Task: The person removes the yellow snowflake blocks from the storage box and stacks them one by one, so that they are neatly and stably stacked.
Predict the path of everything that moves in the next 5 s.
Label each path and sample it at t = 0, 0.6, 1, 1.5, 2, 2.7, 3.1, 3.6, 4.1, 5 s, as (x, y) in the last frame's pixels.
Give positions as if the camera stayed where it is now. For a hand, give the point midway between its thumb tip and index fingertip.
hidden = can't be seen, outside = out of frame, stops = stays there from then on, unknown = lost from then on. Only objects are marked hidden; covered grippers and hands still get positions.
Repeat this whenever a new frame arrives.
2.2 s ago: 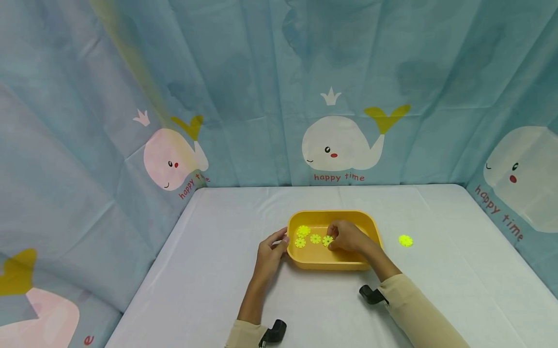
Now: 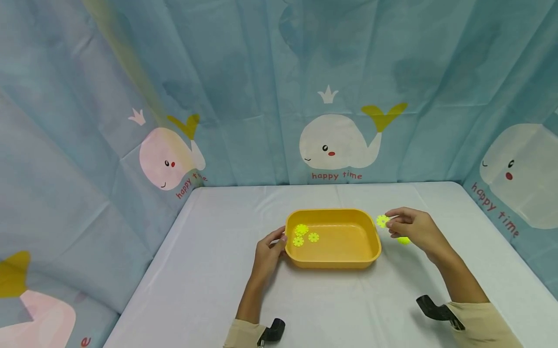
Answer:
yellow snowflake block: (383, 221) (399, 228) (404, 233) (404, 236) stops
right hand: (383, 220) (403, 227) (408, 232) (410, 236) (410, 238) (403, 226) (388, 219) (371, 221) (351, 225) (324, 232)

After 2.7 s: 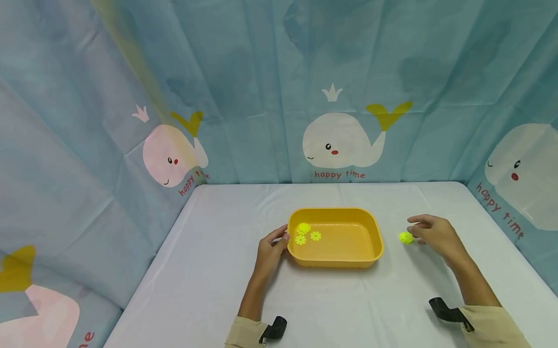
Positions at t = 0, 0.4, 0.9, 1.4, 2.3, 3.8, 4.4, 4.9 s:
right hand: (407, 226) (391, 219) (374, 220) (354, 224) (327, 231) (310, 241) (310, 244) (313, 246)

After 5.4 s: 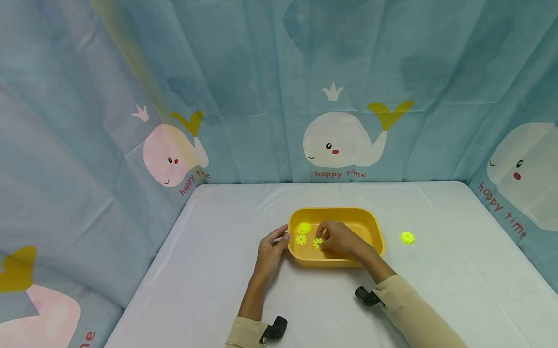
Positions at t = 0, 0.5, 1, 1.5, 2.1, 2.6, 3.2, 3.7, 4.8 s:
yellow snowflake block: (317, 243) (321, 237) (337, 228) (358, 223) (385, 223) (399, 226) (408, 233) stops
right hand: (315, 245) (321, 237) (336, 227) (358, 222) (385, 221) (401, 226) (413, 232) (415, 234) (414, 238)

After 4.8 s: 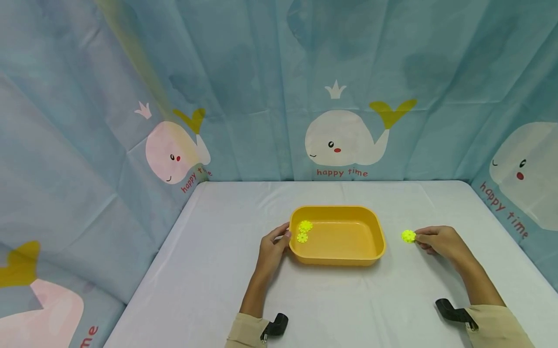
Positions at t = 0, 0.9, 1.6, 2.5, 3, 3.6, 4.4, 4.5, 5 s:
right hand: (415, 238) (411, 222) (380, 205) (326, 216) (310, 222) (302, 227) (301, 229) stops

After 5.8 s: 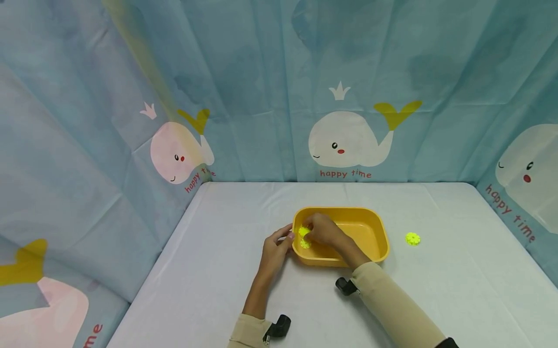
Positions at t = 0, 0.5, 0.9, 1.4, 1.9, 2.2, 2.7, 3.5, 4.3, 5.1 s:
yellow snowflake block: (304, 231) (305, 231) (311, 227) (326, 223) (355, 221) (375, 221) (397, 224) (416, 231) (414, 236) (413, 237)
right hand: (299, 235) (300, 236) (306, 232) (320, 227) (351, 223) (370, 223) (392, 226) (414, 235) (413, 240) (412, 242)

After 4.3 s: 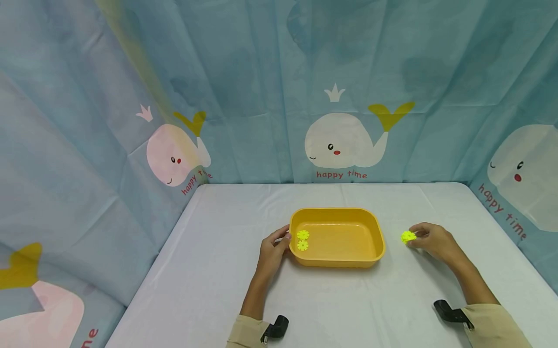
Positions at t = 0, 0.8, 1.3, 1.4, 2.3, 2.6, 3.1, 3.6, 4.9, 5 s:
right hand: (409, 239) (408, 241) (408, 238) (407, 235) (380, 217) (369, 219) (344, 224) (323, 232) (299, 238) (299, 238)

